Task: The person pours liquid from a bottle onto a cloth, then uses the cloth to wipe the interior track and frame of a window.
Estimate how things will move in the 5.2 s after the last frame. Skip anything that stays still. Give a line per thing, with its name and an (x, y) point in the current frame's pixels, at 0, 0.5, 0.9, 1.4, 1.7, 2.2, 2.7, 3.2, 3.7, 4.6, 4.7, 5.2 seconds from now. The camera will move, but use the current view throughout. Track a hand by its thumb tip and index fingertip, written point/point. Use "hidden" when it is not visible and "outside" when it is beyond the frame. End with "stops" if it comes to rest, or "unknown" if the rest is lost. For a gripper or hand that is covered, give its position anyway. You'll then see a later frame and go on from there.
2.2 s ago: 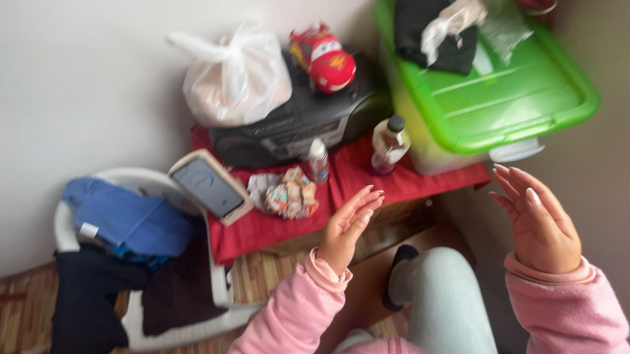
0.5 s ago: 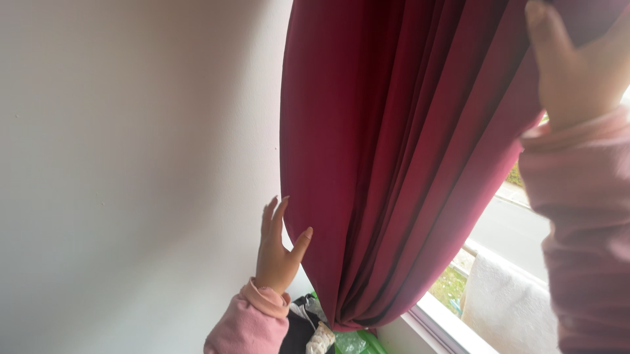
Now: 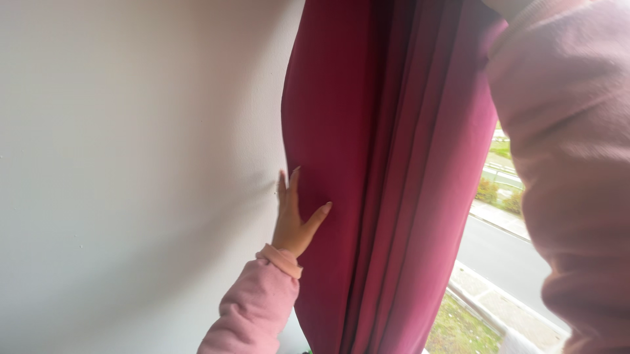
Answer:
burgundy curtain: (384, 172) (387, 178) (371, 155) (402, 156) (416, 185) (416, 189) (365, 152) (334, 163) (333, 211) (349, 229) (345, 231) (347, 241)
left hand: (330, 205)/(297, 169) (387, 200)/(360, 151) (404, 233)/(380, 194) (410, 225)/(422, 207) (538, 336)/(587, 337) (541, 341)/(563, 312) (442, 251)/(456, 222) (360, 231)/(369, 206) (351, 218)/(368, 191) (350, 215)/(365, 200) stops

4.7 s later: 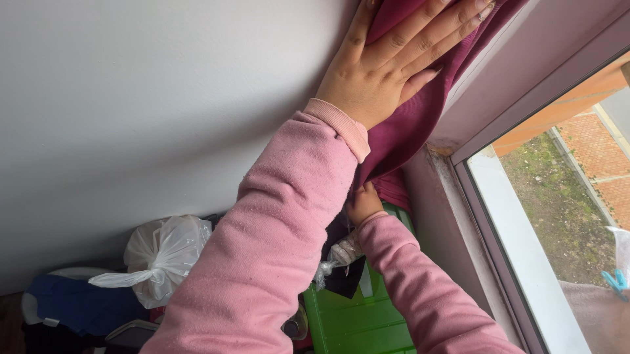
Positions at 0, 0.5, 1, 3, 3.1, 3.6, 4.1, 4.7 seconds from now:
burgundy curtain: (413, 103) (413, 118) (425, 116) (417, 106) (423, 105) (438, 51) (545, 19) (519, 75)
left hand: (419, 72)/(454, 37) (422, 74)/(452, 43) (424, 81)/(452, 45) (427, 79)/(424, 51) (429, 88)/(433, 52) (444, 106)/(518, 62) (434, 202)/(468, 158) (325, 215)/(320, 191)
right hand: (352, 196)/(360, 175) (387, 215)/(416, 194) (382, 174)/(395, 162) (407, 205)/(421, 213) (406, 203)/(420, 210) (426, 212)/(445, 194) (433, 224)/(486, 182) (351, 153)/(394, 107)

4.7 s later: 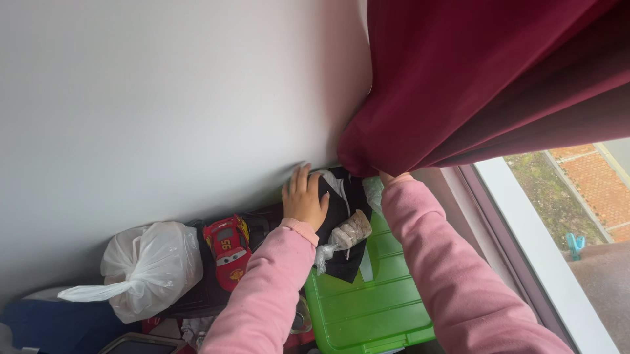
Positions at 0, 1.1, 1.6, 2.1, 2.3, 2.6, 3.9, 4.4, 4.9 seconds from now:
burgundy curtain: (472, 79) (438, 81) (427, 92) stops
left hand: (328, 193)/(324, 174) (326, 183)/(298, 165) (320, 193)/(289, 173) (284, 272)/(272, 248) (266, 315)/(264, 292) (233, 351)/(230, 331) outside outside outside
right hand: (347, 142)/(379, 105) (335, 136)/(356, 105) (365, 203)/(389, 173) (379, 282)/(393, 261) (350, 299)/(362, 277) (296, 324)/(298, 302) outside outside outside

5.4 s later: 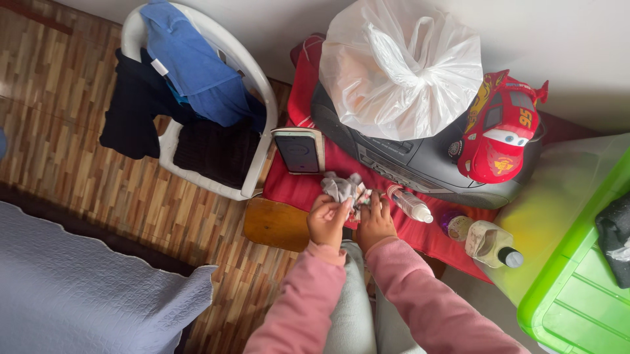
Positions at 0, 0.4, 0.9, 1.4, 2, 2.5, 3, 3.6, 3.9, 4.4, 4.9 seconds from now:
pale grey cloth: (342, 189) (367, 220) (422, 272) (468, 264) (463, 279) (410, 254) (412, 255) (508, 205) (513, 215) (486, 225) (477, 227)
clear bottle of purple liquid: (480, 239) (480, 239) (480, 239) (480, 239) (480, 239) (462, 226) (477, 239) (506, 247) (518, 261) (492, 263) (487, 261)
black bottle cap: (511, 258) (511, 258) (511, 258) (511, 258) (511, 258) (522, 257) (535, 255) outside outside outside outside
left hand: (348, 203)/(347, 208) (367, 275)/(361, 281) outside (535, 349)/(540, 329) (541, 332)/(522, 306) (491, 315)/(470, 301) (499, 317)/(454, 278) outside outside outside outside
right hand: (359, 223)/(362, 204) (396, 231)/(396, 212) (513, 323)/(471, 300) (565, 332)/(558, 287) outside/(563, 313) (523, 269)/(522, 247) (576, 293)/(586, 272) outside outside outside outside

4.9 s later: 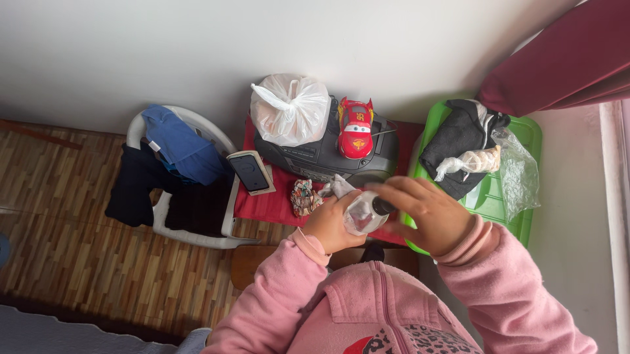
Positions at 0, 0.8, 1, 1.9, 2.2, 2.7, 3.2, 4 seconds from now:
pale grey cloth: (341, 186) (358, 178) (362, 181) (346, 166) (353, 173) (347, 167) (341, 179) (341, 169)
clear bottle of purple liquid: (362, 213) (375, 211) (376, 217) (363, 191) (377, 207) (409, 199) (386, 202) (387, 180)
black bottle cap: (382, 205) (401, 207) (413, 216) hidden hidden hidden hidden hidden
left hand: (368, 234)/(364, 189) (370, 230)/(374, 187) (366, 235)/(376, 194) (371, 212)/(368, 173) (380, 242)/(374, 174) (349, 186)/(322, 139) (337, 173)/(329, 151) (338, 179)/(340, 162)
right hand: (383, 224)/(376, 187) (402, 218)/(398, 204) (414, 230)/(405, 226) (380, 229)/(387, 181) (376, 234)/(376, 184) (412, 223)/(404, 186) (394, 221)/(389, 186) (375, 188)/(377, 168)

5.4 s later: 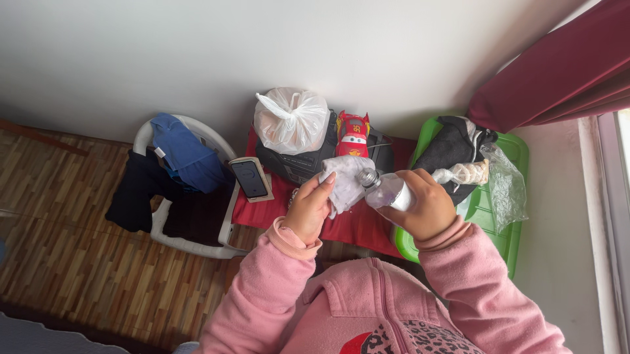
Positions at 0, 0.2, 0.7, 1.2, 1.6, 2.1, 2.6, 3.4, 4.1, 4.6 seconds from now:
pale grey cloth: (345, 181) (330, 183) (277, 201) (272, 201) (297, 190) (375, 188) (435, 221) (480, 229) (475, 289) outside
clear bottle of purple liquid: (393, 194) (393, 199) (353, 210) (346, 212) (346, 197) stops
left hand: (330, 177)/(342, 170) (309, 176)/(324, 166) (250, 195)/(269, 185) (246, 194)/(266, 187) (272, 180)/(295, 176) (350, 182)/(368, 180) (426, 210)/(434, 216) (477, 233)/(479, 220) (435, 281)/(447, 272) (399, 336)/(407, 334)
right hand: (380, 209)/(394, 178) (381, 205)/(396, 173) (350, 218)/(365, 199) (342, 218)/(357, 203) (349, 209)/(355, 199) (409, 197)/(396, 180) (439, 220)/(457, 217) (498, 244)/(502, 240) (477, 303)/(490, 282) outside

